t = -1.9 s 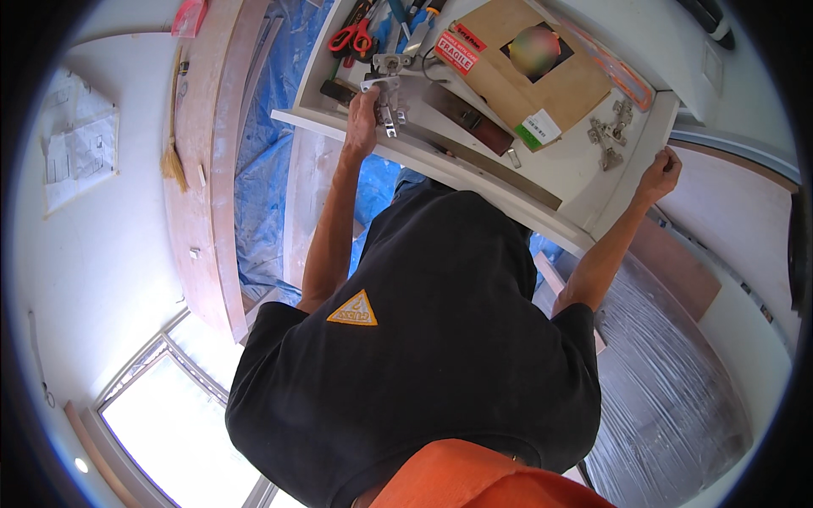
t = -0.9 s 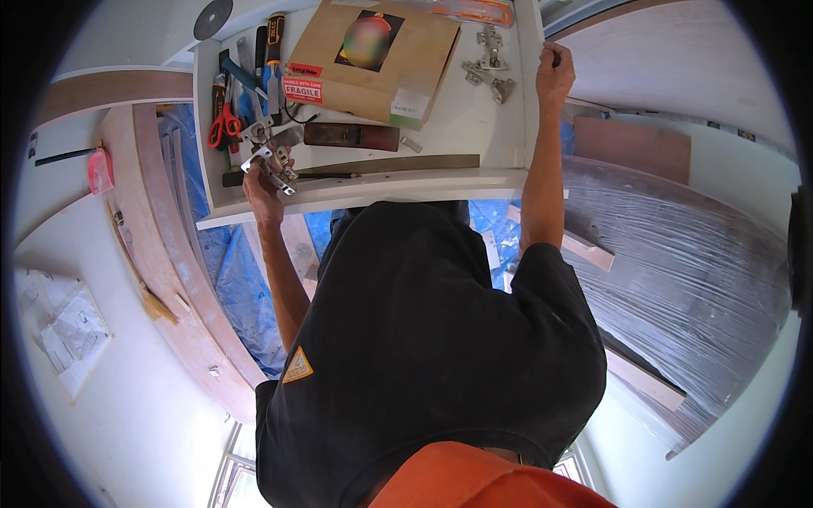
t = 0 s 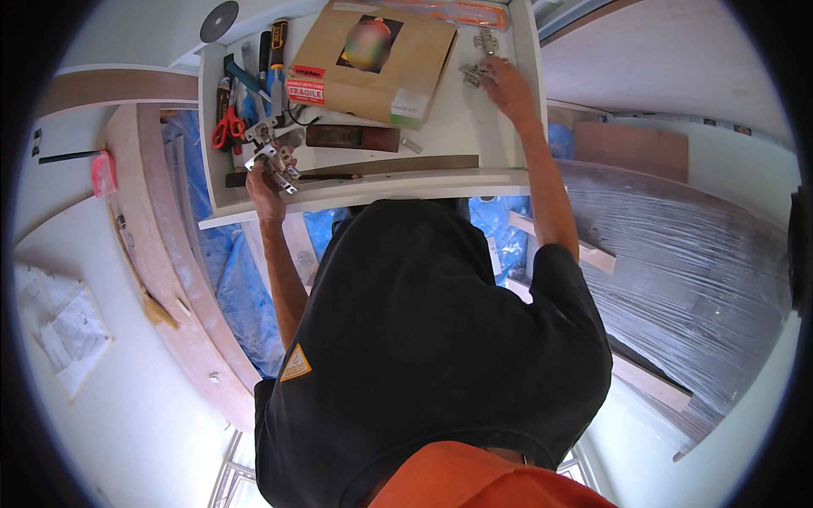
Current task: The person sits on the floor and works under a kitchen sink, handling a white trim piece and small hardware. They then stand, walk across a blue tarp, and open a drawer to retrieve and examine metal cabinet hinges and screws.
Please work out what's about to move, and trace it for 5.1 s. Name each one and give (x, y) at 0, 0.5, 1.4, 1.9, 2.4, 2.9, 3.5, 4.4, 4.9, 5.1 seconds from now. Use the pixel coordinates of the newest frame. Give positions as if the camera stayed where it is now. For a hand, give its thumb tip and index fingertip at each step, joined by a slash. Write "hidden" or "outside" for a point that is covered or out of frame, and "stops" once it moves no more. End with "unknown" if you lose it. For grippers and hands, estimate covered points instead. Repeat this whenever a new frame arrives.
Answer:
bunch of metal cabinet hinges: (272, 154) (271, 154) (271, 156) (333, 148) (480, 127) (462, 130) (482, 122) (470, 130) (462, 125) (469, 120)
metal cabinet hinge: (479, 76) (489, 81) (492, 94) stops
left hand: (256, 162)/(274, 145) (255, 163)/(273, 144) (255, 163)/(273, 144) (323, 152)/(328, 140) (481, 118)/(478, 122) (466, 116)/(474, 125) (476, 128)/(474, 121) (469, 116)/(472, 127) (466, 113)/(467, 108) (473, 121)/(473, 103)
right hand: (490, 73)/(492, 62) (486, 86)/(492, 76) (491, 95)/(504, 82) (532, 106)/(541, 95) (549, 134)/(554, 127) (541, 134)/(547, 125) (513, 103)/(500, 97) (508, 102)/(496, 93) (508, 106)/(508, 95) (513, 107)/(512, 97)

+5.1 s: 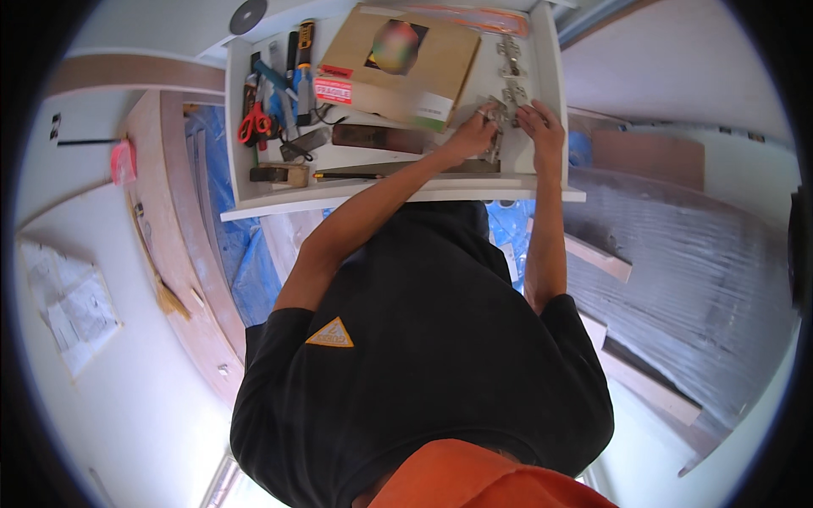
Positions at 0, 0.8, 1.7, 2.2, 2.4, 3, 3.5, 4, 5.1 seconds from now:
left hand: (495, 126)/(495, 109) (437, 168)/(442, 154) (410, 173)/(413, 161) stops
right hand: (533, 114)/(533, 104) (531, 119)/(525, 111) (539, 105)/(515, 100) (537, 105)/(517, 100) (539, 99)/(526, 94) (520, 67)/(521, 66) (517, 61)/(523, 62) (512, 56)/(521, 60) (517, 56)/(518, 69)

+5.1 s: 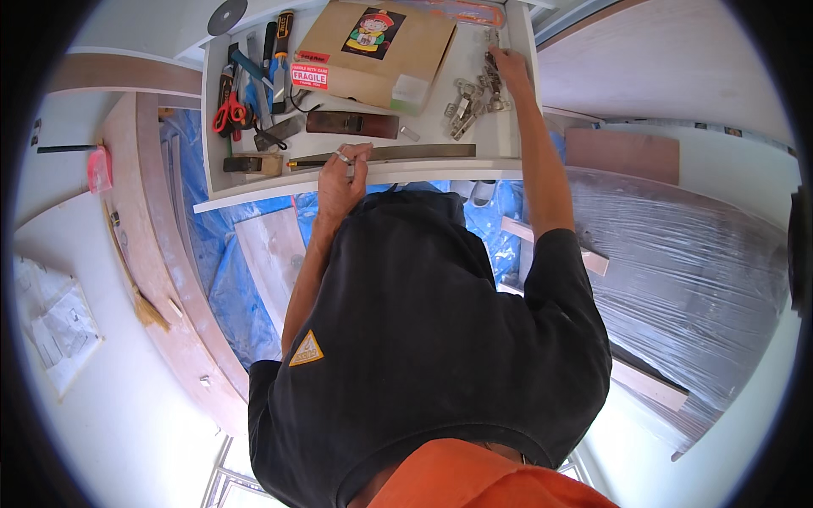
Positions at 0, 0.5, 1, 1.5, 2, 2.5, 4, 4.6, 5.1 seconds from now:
white drawer: (371, 99) (371, 99) (367, 105) (353, 98) (354, 102) (363, 92) (363, 92) (370, 95) (368, 97)
metal cabinet hinge: (492, 51) (488, 48) (489, 39) (492, 38) (498, 47) (496, 47) (484, 99) stops
left hand: (363, 157)/(369, 148) (357, 145)/(362, 137) (365, 149)/(367, 143) (375, 153)/(373, 145) (381, 148)/(378, 140) (388, 143)/(381, 134) (464, 115)/(466, 117) (361, 126)/(374, 138) (356, 120)/(357, 121)
right hand: (491, 47)/(492, 60) (505, 54)/(497, 55) (489, 55)/(495, 57) (494, 54)/(502, 56) (500, 58)/(508, 60) (501, 59)/(509, 62) (493, 117)/(494, 125) (440, 141)/(450, 142) (446, 116)/(453, 118)

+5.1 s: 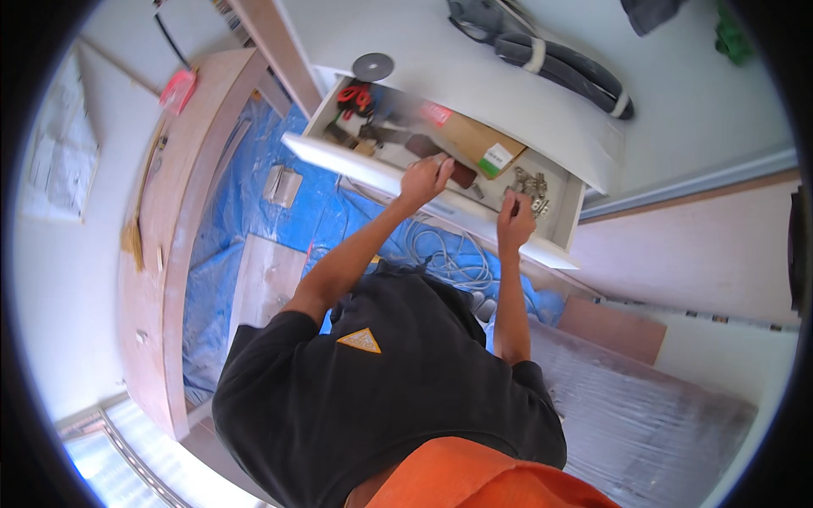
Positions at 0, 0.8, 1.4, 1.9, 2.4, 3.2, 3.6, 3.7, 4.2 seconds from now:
white drawer: (445, 171) (482, 131) (482, 131) (482, 131) (482, 131) hidden hidden hidden hidden
left hand: (448, 162)/(446, 166) (374, 220)/(378, 213) (274, 194)/(287, 194) (233, 182)/(241, 177) (238, 156)/(241, 148) (245, 75)/(249, 73) (275, 38)/(280, 38) (272, 29)/(277, 29) (276, 23)/(281, 25)
right hand: (509, 192)/(512, 198) (339, 206)/(343, 205) (251, 194)/(255, 195) (239, 163)/(235, 153) (256, 138)/(254, 133) (283, 85)/(283, 85) (326, 72)/(327, 73) (329, 72)/(329, 74) (338, 73)/(337, 76)

